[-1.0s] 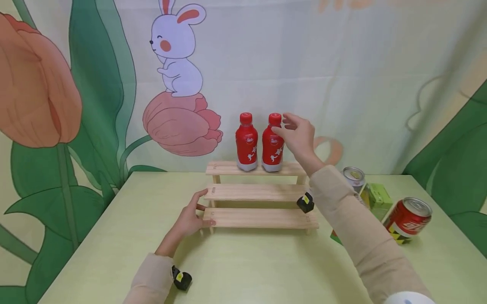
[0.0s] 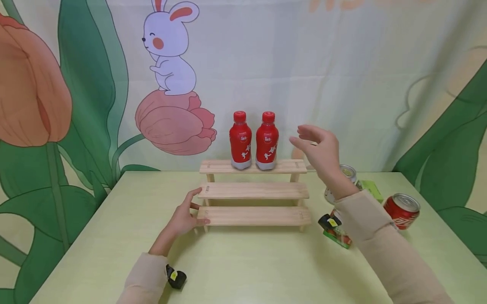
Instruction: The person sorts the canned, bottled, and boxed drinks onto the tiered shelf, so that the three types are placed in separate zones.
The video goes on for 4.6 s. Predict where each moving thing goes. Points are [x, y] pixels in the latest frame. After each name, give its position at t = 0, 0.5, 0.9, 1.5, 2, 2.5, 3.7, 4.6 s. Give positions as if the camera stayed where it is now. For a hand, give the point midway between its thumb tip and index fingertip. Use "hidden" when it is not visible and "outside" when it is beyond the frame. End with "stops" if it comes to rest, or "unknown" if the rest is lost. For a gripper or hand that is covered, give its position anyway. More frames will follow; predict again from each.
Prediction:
green and red apple juice box: [339, 234] [339, 234] [339, 234] [339, 234] [339, 234] [339, 234] [342, 224] [345, 219]
right hand: [290, 134] [301, 149] [313, 162] [330, 176] [343, 187] [352, 196] [345, 211] [348, 205]

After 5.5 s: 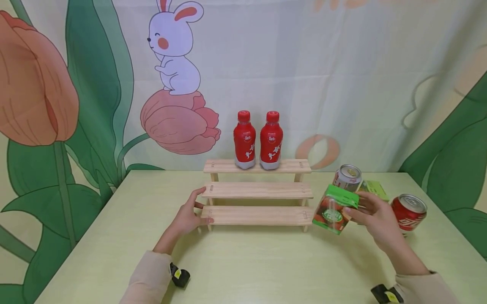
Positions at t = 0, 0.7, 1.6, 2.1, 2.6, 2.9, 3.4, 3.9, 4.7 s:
green and red apple juice box: [335, 209] [319, 205] [297, 196] [282, 189] [267, 183] [260, 180] [251, 178] [245, 178] [245, 176]
right hand: [340, 195] [325, 191] [304, 185] [289, 178] [275, 172] [268, 169] [257, 165] [250, 163] [258, 164]

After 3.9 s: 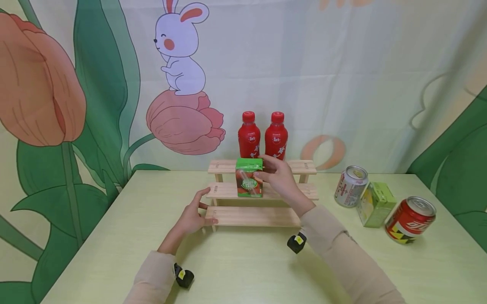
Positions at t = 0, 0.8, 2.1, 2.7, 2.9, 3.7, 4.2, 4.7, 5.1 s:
right hand: [255, 163] [263, 165] [286, 182] [298, 189] [302, 190] [327, 194] [348, 195] [368, 198] [374, 200]

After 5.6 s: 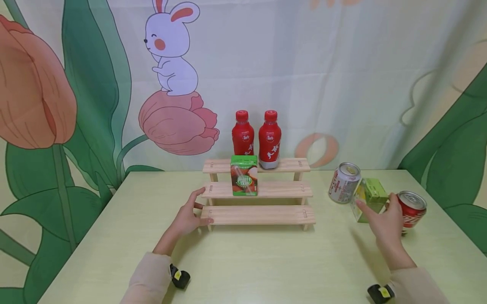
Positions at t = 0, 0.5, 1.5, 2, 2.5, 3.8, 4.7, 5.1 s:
light green and yellow juice box: [370, 198] [370, 199] [368, 199] [368, 202] [367, 204] [356, 202] [333, 192] [323, 187]
right hand: [366, 193] [366, 189] [366, 188] [367, 189] [367, 190] [359, 186] [338, 175] [327, 172]

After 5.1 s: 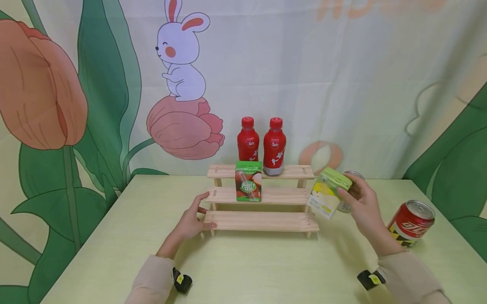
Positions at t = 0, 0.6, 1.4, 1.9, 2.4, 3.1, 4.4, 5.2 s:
light green and yellow juice box: [328, 193] [311, 189] [294, 183] [284, 183] [279, 182] stops
right hand: [331, 179] [314, 174] [295, 168] [286, 168] [281, 167] [279, 165] [316, 174] [343, 176]

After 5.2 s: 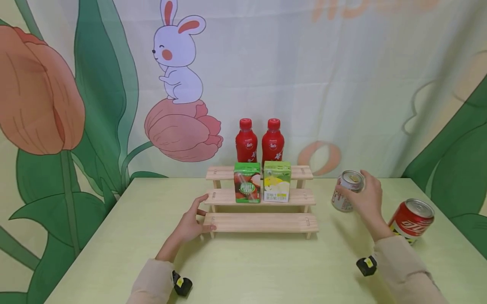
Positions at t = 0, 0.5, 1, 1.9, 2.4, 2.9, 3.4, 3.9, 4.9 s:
silver Diet Coke can: [347, 191] [347, 191] [346, 190] [348, 192] [350, 193] [352, 193] [349, 196] [346, 199] [335, 207]
right hand: [342, 175] [345, 176] [341, 178] [343, 180] [345, 180] [346, 179] [343, 182] [340, 185] [328, 192]

